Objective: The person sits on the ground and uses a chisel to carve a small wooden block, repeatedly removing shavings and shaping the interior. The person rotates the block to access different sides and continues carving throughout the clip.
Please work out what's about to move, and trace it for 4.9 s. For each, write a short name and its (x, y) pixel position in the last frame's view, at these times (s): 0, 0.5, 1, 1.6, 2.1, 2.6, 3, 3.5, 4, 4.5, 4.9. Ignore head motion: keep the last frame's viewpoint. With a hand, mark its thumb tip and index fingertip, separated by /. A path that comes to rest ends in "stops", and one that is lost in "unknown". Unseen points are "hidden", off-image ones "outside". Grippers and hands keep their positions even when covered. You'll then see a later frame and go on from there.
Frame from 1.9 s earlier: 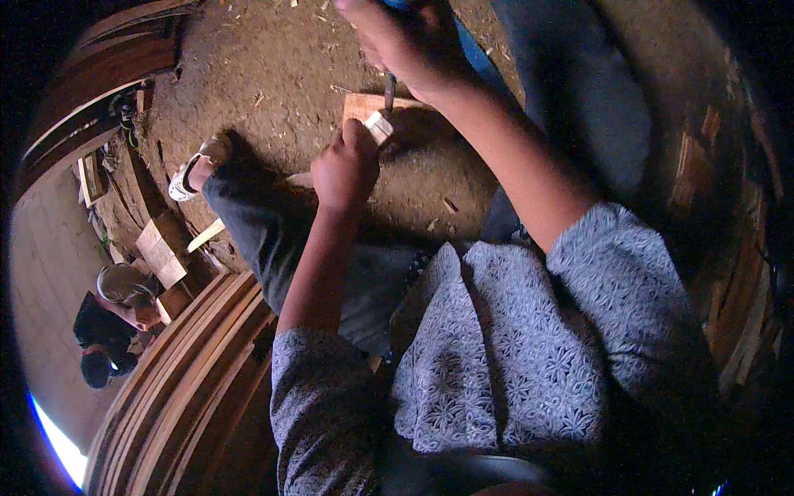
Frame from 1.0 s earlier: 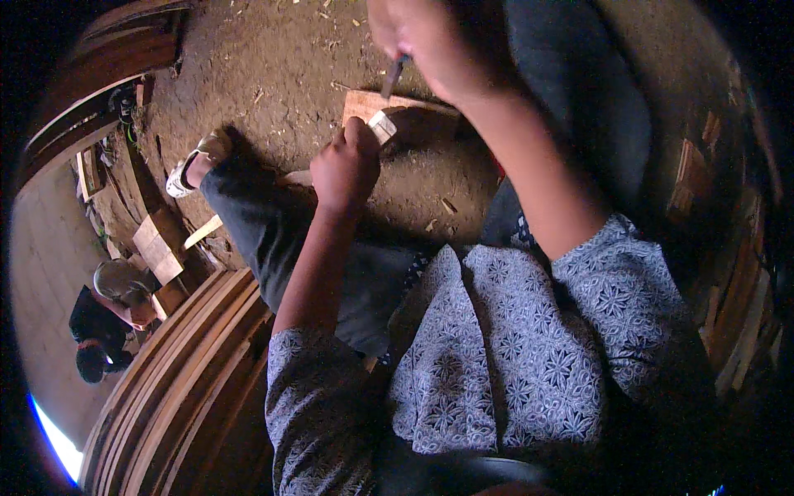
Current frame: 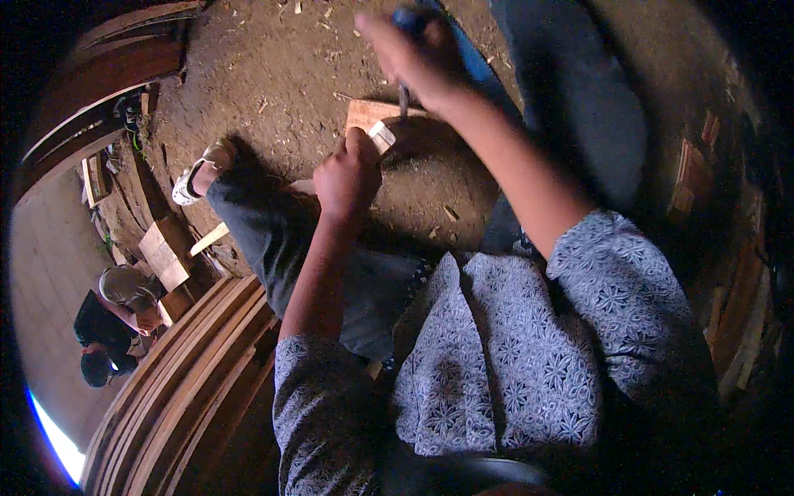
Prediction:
blue-handled chisel: (404, 62) (402, 56) (390, 61) (424, 50) (420, 79) (377, 104) (394, 92) (392, 89) (393, 88) (396, 77) (393, 74)
small U-shaped wooden workpiece: (378, 140) (372, 144) (375, 139) (382, 139) (363, 149) (358, 153) (359, 153) (362, 148) (360, 150) (357, 150) (356, 144)
left hand: (365, 147)/(357, 149) (363, 151)/(353, 152) (361, 151)/(353, 151) (363, 159)/(356, 156) (355, 156)/(354, 141) (358, 154)/(354, 141) (356, 155)/(353, 143) (353, 152)/(349, 143) (349, 150)/(344, 142) (349, 150)/(340, 145) (346, 142)/(338, 143)
right hand: (356, 22)/(383, 50) outside/(394, 32) (329, 10)/(374, 50) (360, 9)/(390, 42) outside/(439, 47) (364, 28)/(408, 76) (358, 50)/(387, 79) (359, 54)/(395, 76) (363, 40)/(392, 69) (375, 30)/(398, 64) (353, 33)/(385, 61)

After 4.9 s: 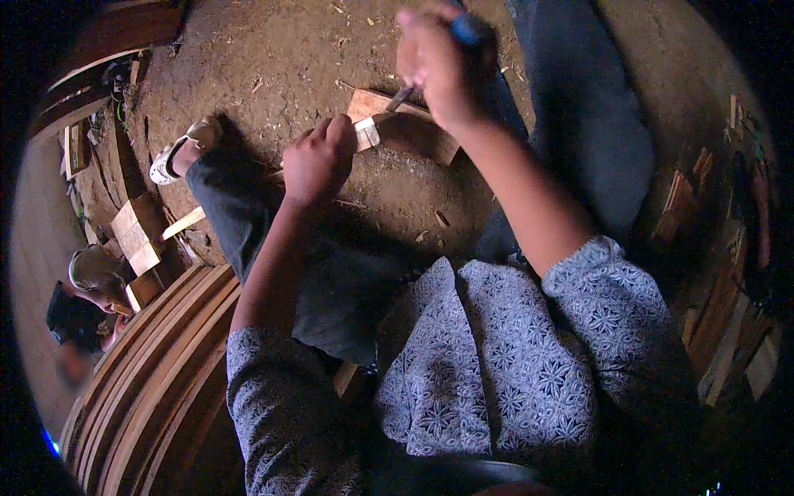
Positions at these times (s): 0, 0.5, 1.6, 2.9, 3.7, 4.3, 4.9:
blue-handled chisel: (428, 69) (430, 67) (427, 61) (398, 60) (399, 64) (403, 71) (404, 68)
left hand: (348, 133)/(340, 133) (348, 138)/(340, 135) (361, 148)/(330, 135) (374, 150)/(334, 157) (361, 155)/(332, 163) (364, 150)/(342, 153) (353, 157)/(340, 160)
right hand: (395, 17)/(421, 54) (405, 1)/(423, 42) outside/(423, 52) outside/(391, 31) outside/(389, 37) (356, 16)/(391, 48) (367, 12)/(397, 54)

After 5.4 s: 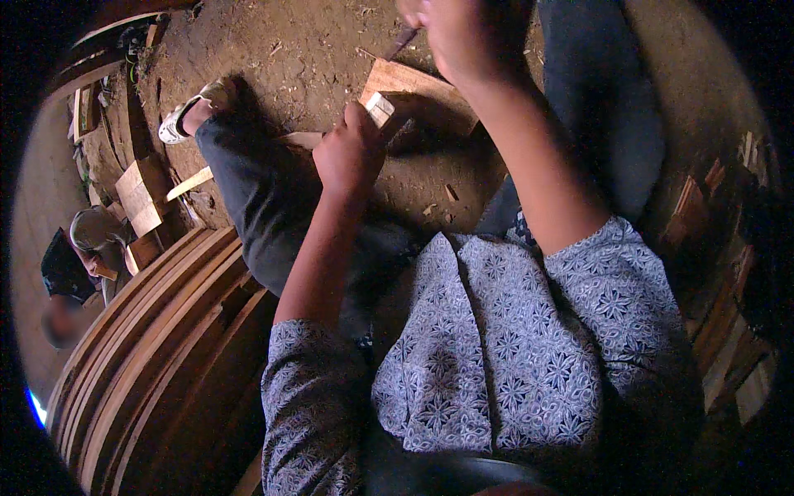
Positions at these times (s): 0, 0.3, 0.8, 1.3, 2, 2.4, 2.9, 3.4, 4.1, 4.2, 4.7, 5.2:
blue-handled chisel: (419, 25) (435, 35) (415, 20) (413, 37) (409, 22) (400, 30) (464, 31) (485, 44) (470, 43) (447, 49) (407, 52) (384, 48)
small U-shaped wooden workpiece: (378, 117) (388, 109) (378, 118) (385, 108) (379, 118) (379, 118) (406, 108) (391, 113) (367, 127) (373, 135) (380, 132) (387, 137)
left hand: (371, 124)/(356, 122) (376, 120)/(360, 119) (371, 127)/(358, 125) (373, 121)/(361, 120) (378, 125)/(359, 127) (374, 125)/(358, 125) (405, 121)/(378, 110) (382, 122)/(364, 109) (362, 140)/(339, 130) (361, 144)/(345, 141) (376, 144)/(352, 142) (393, 164)/(364, 157)
right hand: outside/(431, 4) outside/(418, 23) outside outside/(410, 19) outside outside/(393, 20) outside/(446, 16) outside/(495, 23) outside/(480, 20) outside/(459, 27) (365, 12)/(393, 50) (336, 19)/(366, 46)

